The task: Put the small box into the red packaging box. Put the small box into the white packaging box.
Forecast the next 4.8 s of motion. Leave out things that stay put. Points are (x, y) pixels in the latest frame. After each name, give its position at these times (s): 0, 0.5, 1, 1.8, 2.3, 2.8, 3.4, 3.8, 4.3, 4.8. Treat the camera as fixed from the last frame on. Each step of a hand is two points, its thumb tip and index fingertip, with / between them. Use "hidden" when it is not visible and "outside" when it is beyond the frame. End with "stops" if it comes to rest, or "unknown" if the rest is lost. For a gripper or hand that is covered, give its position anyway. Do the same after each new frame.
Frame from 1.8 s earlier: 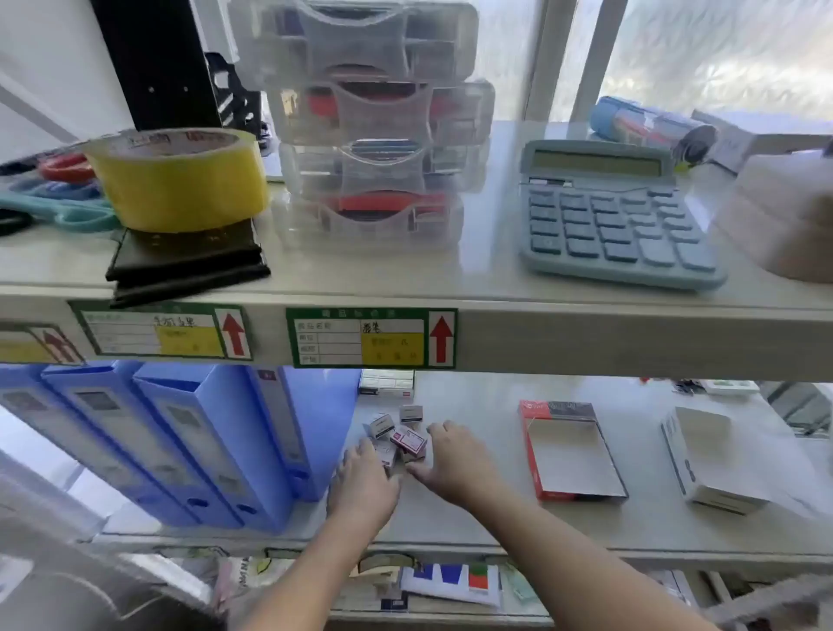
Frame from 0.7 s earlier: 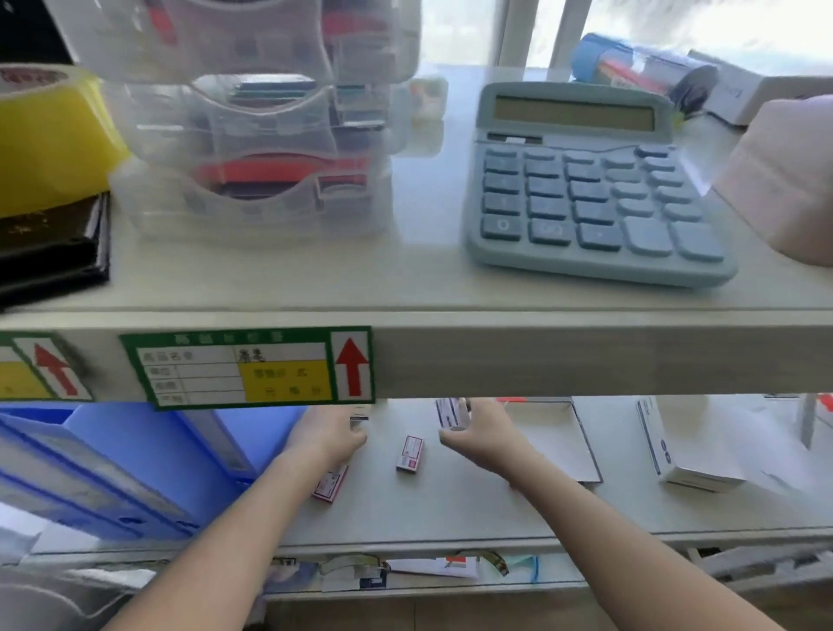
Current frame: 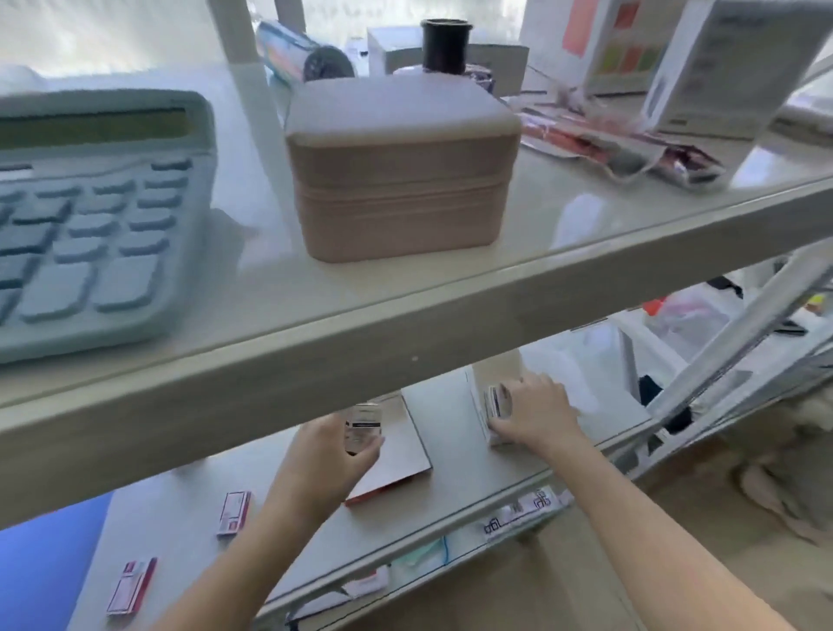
small red staple box: (130, 587) (130, 587) (130, 587) (132, 590) (133, 592) (254, 491) (374, 455) (372, 453) hidden hidden
small red staple box: (233, 513) (233, 513) (233, 513) (233, 513) (233, 513) (233, 513) (233, 513) (233, 513) (235, 514) (329, 470)
small white and blue box: (150, 475) (150, 475) (150, 475) (150, 475) (162, 465) (352, 424) (476, 418) (478, 417) (491, 416) (491, 416)
small white and blue box: (500, 401) hidden hidden (461, 432) stops
small white and blue box: (362, 436) (454, 390) (470, 405) (444, 399) stops
small white and blue box: (364, 415) (459, 379) (475, 394) (468, 391) stops
left hand: (382, 437)/(375, 414) (478, 386)/(471, 374) (474, 418)/(474, 386) (142, 604)/(139, 557) (146, 591)/(123, 563) (278, 497)/(255, 477) (384, 461)/(370, 439) (320, 459)/(318, 443) (240, 529)/(229, 480) (335, 489)/(329, 445)
right hand: (492, 419)/(509, 402) (457, 442)/(469, 398) (484, 430)/(483, 419) (202, 482)/(191, 448) (177, 475)/(178, 454) (352, 440)/(352, 421) (472, 449)/(480, 425) (489, 432)/(489, 426) (326, 489)/(321, 478) (317, 458)/(319, 458)

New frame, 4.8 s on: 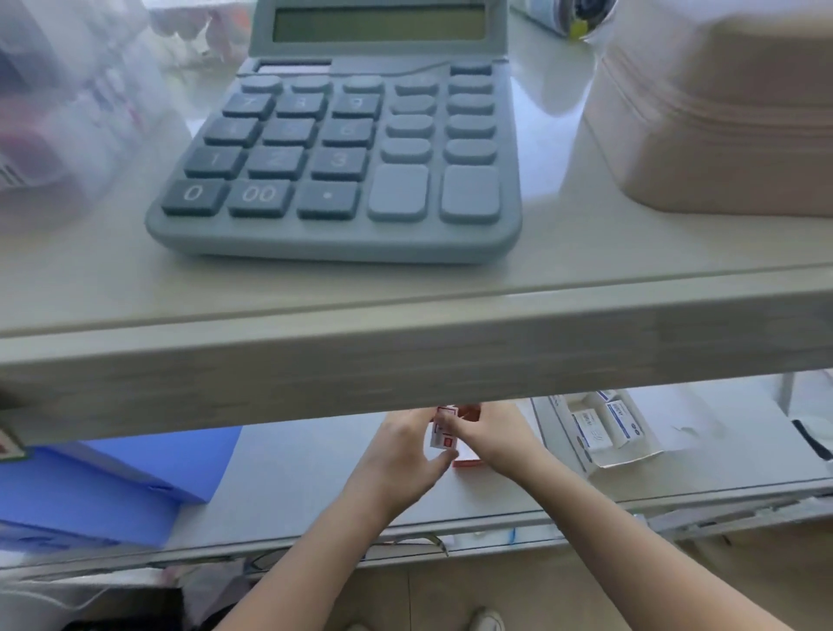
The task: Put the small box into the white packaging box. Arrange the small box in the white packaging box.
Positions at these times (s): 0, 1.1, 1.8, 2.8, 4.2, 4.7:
small red staple box: hidden (465, 443) (456, 451) (451, 447) (443, 444) (451, 444)
small red staple box: (444, 428) (442, 450) (425, 457) (425, 455) (426, 451) (424, 447)
left hand: (453, 448)/(454, 404) (462, 471)/(457, 422) (424, 466)/(428, 425) (430, 464)/(429, 427) (440, 468)/(439, 435) (547, 445)/(557, 425)
right hand: (440, 414)/(442, 415) (482, 446)/(482, 426) (445, 464)/(456, 428) (450, 454)/(452, 429) (456, 507)/(454, 500) (632, 488)/(615, 475)

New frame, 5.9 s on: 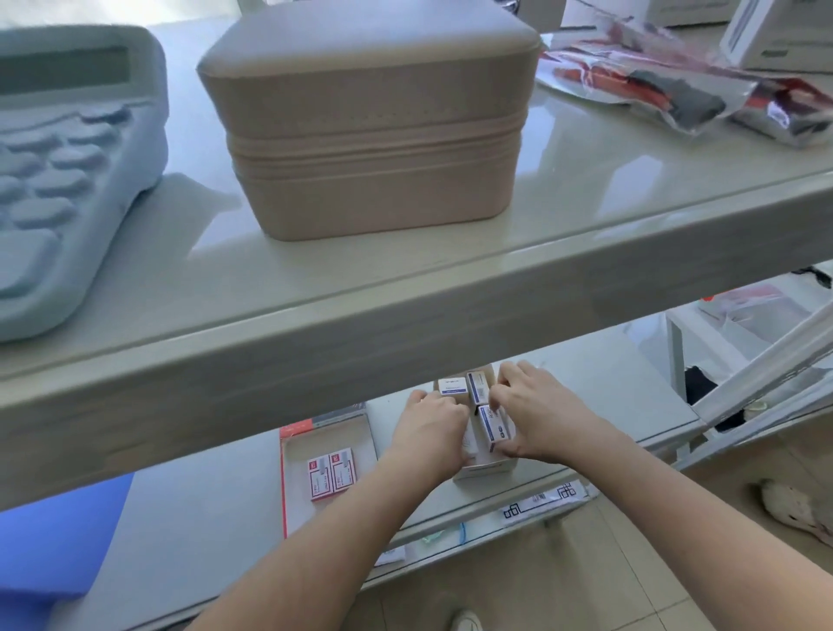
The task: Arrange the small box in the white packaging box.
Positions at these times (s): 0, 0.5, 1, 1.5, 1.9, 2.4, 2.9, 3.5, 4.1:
small white and blue box: (493, 424) (486, 430) (493, 416) (484, 418) (480, 435) (487, 437) (486, 447) stops
small white and blue box: (469, 440) (469, 436) (470, 436) (466, 437) (467, 438) (463, 441) (456, 453) stops
small white and blue box: (452, 386) (452, 386) (452, 386) (452, 386) (452, 386) (452, 386) (456, 388) (459, 402) (458, 401)
left hand: (473, 448)/(456, 427) (474, 447)/(460, 426) (474, 449)/(461, 423) (475, 451)/(465, 419) (472, 443)/(461, 418) (480, 466)/(475, 413) (455, 390)/(457, 370) (455, 413)/(455, 391) (451, 410)/(450, 395)
right hand: (493, 448)/(498, 410) (483, 447)/(486, 414) (487, 439)/(485, 405) (482, 436)/(469, 400) (487, 446)/(462, 408) (494, 470)/(481, 420) (489, 389)/(493, 382) (479, 409)/(486, 384) (463, 408)/(472, 388)

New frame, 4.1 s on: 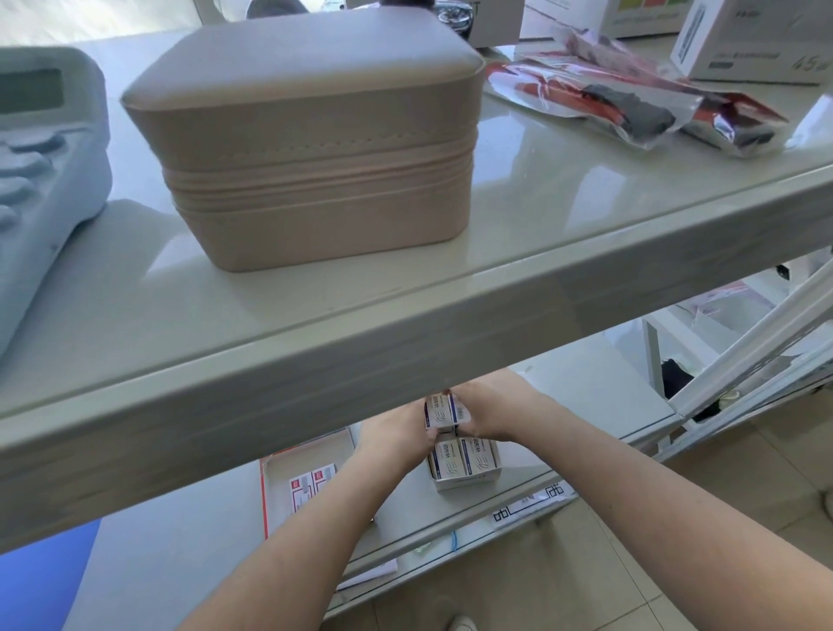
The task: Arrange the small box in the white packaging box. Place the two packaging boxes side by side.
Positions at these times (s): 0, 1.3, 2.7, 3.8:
red packaging box: (306, 479) (306, 479) (311, 496) (294, 451)
white packaging box: (462, 442) (462, 442) (396, 458) (370, 423)
small white and blue box: (440, 411) (444, 406) (330, 453) (330, 453)
small white and blue box: (461, 409) (463, 401) (361, 440) (361, 440)
left hand: (434, 419)/(433, 404) (442, 416)/(437, 388) (337, 546)/(295, 474) (288, 492)/(267, 449)
right hand: (446, 417)/(454, 397) (458, 411)/(457, 380) (432, 438)/(433, 441) (404, 432)/(402, 414)

